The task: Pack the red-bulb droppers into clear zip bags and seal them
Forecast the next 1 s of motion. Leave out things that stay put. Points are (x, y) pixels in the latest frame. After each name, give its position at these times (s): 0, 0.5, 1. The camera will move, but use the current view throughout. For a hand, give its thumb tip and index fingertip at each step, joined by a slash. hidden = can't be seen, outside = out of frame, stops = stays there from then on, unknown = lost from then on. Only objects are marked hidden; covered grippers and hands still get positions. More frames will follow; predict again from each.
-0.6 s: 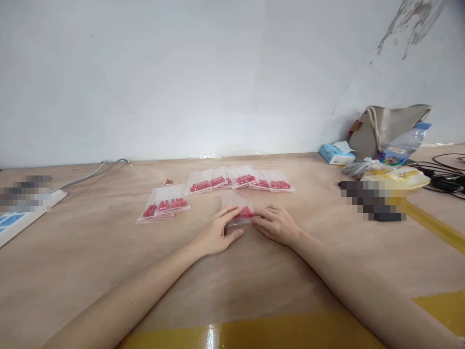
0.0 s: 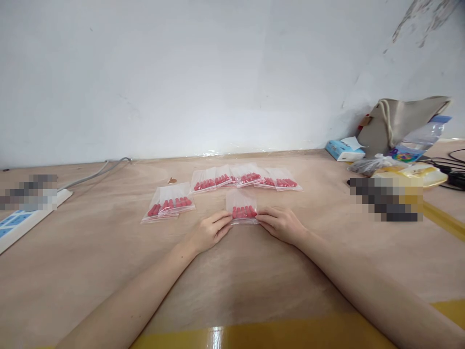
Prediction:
right hand: (262, 220)/(257, 221) (261, 219)/(261, 221) (245, 221)/(242, 222)

